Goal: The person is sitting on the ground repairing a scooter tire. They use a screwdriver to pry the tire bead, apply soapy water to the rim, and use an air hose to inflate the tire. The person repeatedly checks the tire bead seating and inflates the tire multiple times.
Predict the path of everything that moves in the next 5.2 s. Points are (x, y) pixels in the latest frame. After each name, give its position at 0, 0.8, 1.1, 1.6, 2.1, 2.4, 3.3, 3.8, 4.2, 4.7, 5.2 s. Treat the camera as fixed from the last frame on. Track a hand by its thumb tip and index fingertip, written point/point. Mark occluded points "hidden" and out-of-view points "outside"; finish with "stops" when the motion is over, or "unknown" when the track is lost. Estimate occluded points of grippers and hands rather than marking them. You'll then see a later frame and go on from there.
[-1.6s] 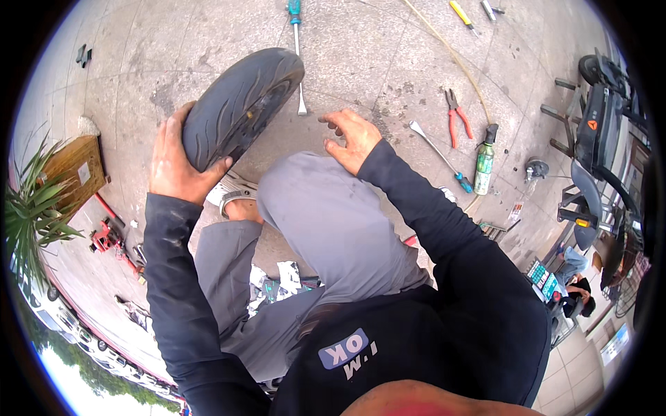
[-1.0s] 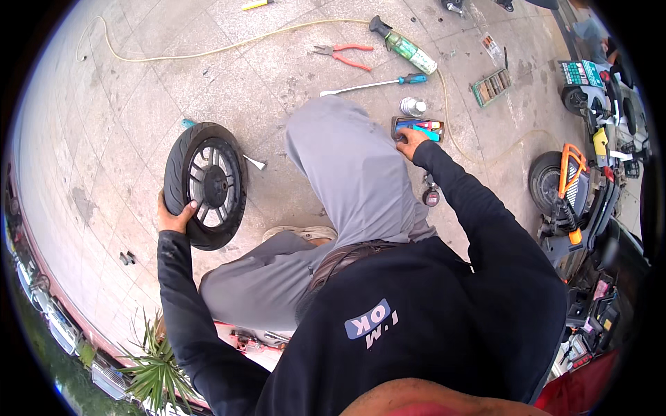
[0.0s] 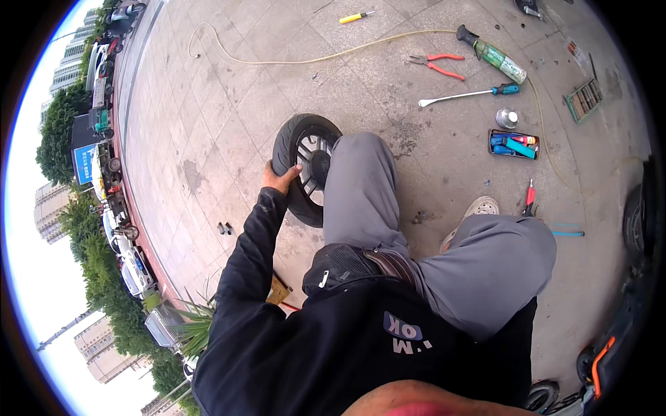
black scooter wheel with tire: (307, 168) (292, 195) (292, 195) (292, 195) (292, 195) (292, 195) (292, 195) (292, 195) (292, 195) (292, 195) (293, 187)
tire inflator gun with gauge, red grip and blue tube: (530, 204) (213, 168) (201, 223) (189, 220) (185, 174) (191, 167) (206, 162) (175, 227) (211, 231) (340, 238) (324, 243)
long yellowish air hose with metal coupler: (333, 55) (333, 55) (333, 55) (306, 21) (594, 85) (605, 230) (462, 102) (183, 210) (234, 232) (307, 279) hidden
left hand: (296, 167)/(273, 160) (230, 174)/(239, 146) (196, 219)/(199, 208) (184, 213)/(187, 204) (191, 155)/(191, 148) (212, 162)/(199, 149) (200, 184)/(188, 158) (161, 240)/(143, 229) (189, 249)/(177, 238) (281, 250)/(272, 238) (302, 227)/(276, 213)
right hand: (528, 221)/(540, 216) (243, 163)/(228, 139) (322, 56)/(317, 42) (369, 27)/(379, 21) unknown

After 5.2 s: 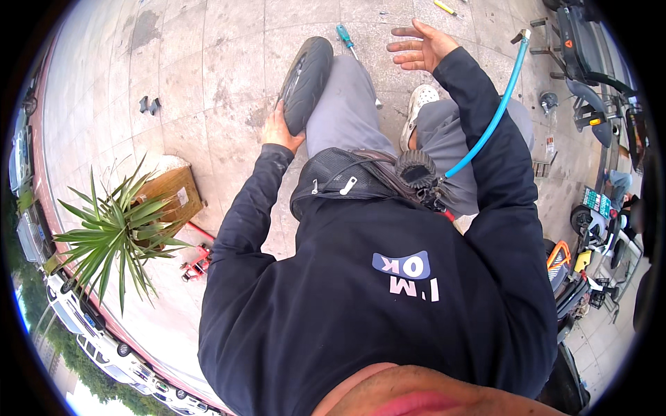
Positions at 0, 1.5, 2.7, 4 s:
black scooter wheel with tire: (306, 85) (299, 66) (286, 85) (301, 58)
tire inflator gun with gauge, red grip and blue tube: (429, 187) (429, 187) (429, 187) (385, 118)
left hand: (301, 131)/(281, 101) (295, 49)/(288, 28) (304, 59)/(311, 53) (275, 79)/(263, 55)
right hand: (420, 21)/(397, 33) (327, 63)/(331, 71) (310, 79)/(316, 87) (402, 140)/(400, 125)

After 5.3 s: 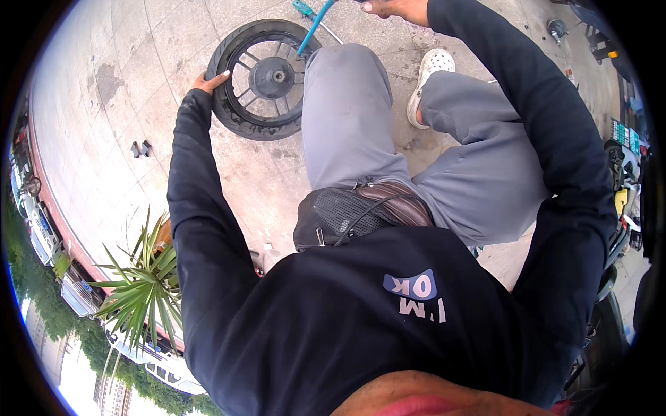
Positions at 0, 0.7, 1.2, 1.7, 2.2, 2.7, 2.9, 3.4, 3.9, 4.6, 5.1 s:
tire inflator gun with gauge, red grip and blue tube: (349, 3) (297, 22) (310, 47) (324, 54) (326, 46) (330, 42) (332, 38) (330, 42) (322, 50) (330, 68) (325, 65)
left hand: (226, 74)/(222, 74) (299, 68)/(283, 64) (306, 63)/(298, 63) (300, 57)/(297, 60) (322, 112)/(298, 97) (319, 113)/(301, 96) (319, 112)/(300, 96) (320, 112)/(301, 96) (307, 65)/(289, 61) (303, 63)/(299, 62) (302, 63)/(300, 62)
right hand: (368, 10)/(378, 7) (314, 31)/(322, 23) (338, 54)/(335, 40) (343, 67)/(343, 53) (344, 60)/(345, 47) (346, 57)/(348, 43) (348, 53)/(351, 39) (349, 54)/(351, 43) (345, 63)/(347, 48) (355, 79)/(356, 63) (346, 76)/(351, 61)

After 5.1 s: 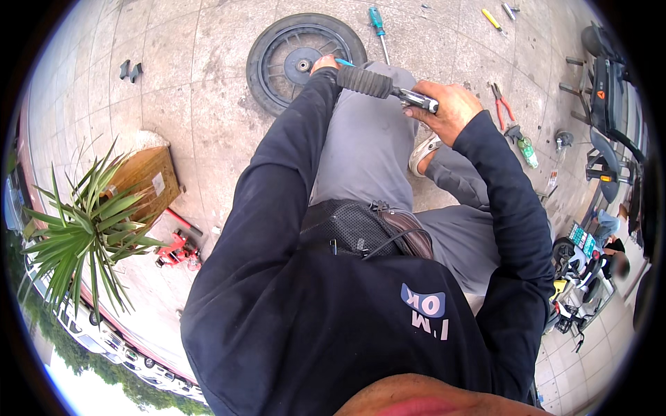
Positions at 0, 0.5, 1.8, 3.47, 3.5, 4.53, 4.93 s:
right hand: (408, 111)/(417, 99) (408, 112)/(417, 98) (412, 111)/(407, 80) (408, 111)/(412, 94) (408, 111)/(412, 93) (409, 110)/(406, 81) unknown

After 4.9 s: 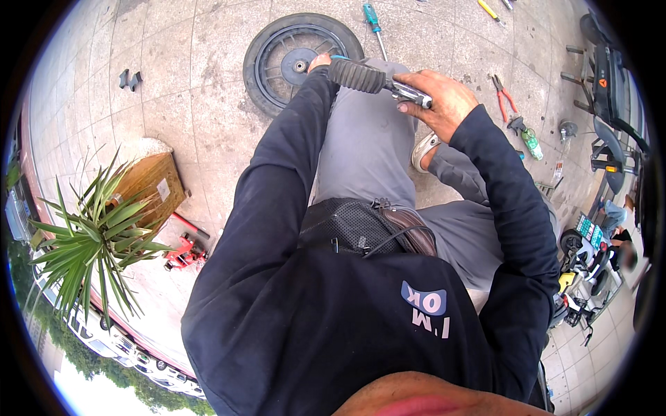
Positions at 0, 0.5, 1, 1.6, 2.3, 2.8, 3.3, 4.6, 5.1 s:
black scooter wheel with tire: (301, 67) (301, 67) (301, 67) (301, 67) (301, 67) (300, 61) (277, 51) (265, 61) (445, 31)
tire inflator gun with gauge, red grip and blue tube: (390, 82) (390, 81) (388, 81) (387, 79) (412, 65) (562, 186) (404, 132) (453, 173) (453, 173)
long yellowish air hose with metal coupler: hidden hidden hidden hidden hidden (516, 219) (557, 249) stops
left hand: (335, 61)/(328, 63) (335, 59)/(329, 60) (334, 63)/(328, 62) (341, 68)/(336, 65) (335, 47)/(316, 36) (324, 51)/(314, 44) (292, 57)/(287, 55) (270, 53)/(250, 54) (433, 19)/(414, 1)

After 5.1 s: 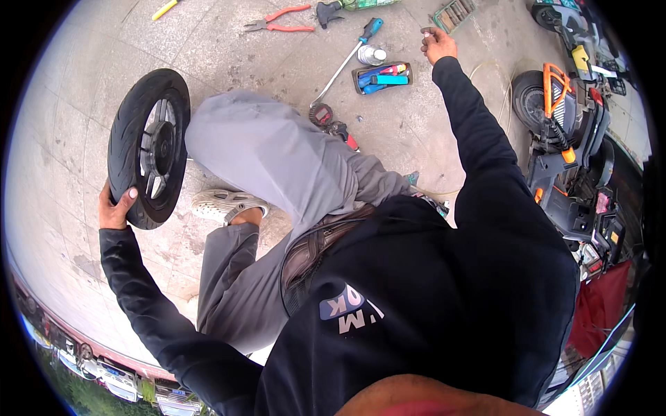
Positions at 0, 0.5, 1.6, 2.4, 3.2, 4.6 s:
black scooter wheel with tire: (150, 148) (140, 120) (144, 156) (144, 162) (217, 285) (261, 272)
teal plastic basin of water: hidden hidden hidden hidden (378, 334) (370, 292)
left hand: (134, 193)/(125, 174) (113, 138)/(88, 120) (117, 177)/(130, 165) (121, 176)/(135, 158) (212, 312)/(219, 296) (376, 263)/(373, 258)
right hand: (423, 34)/(419, 31) (402, 61)/(399, 56) (144, 142)/(145, 138) (146, 142)/(146, 140) (193, 263)/(195, 261) (243, 261)/(244, 255)

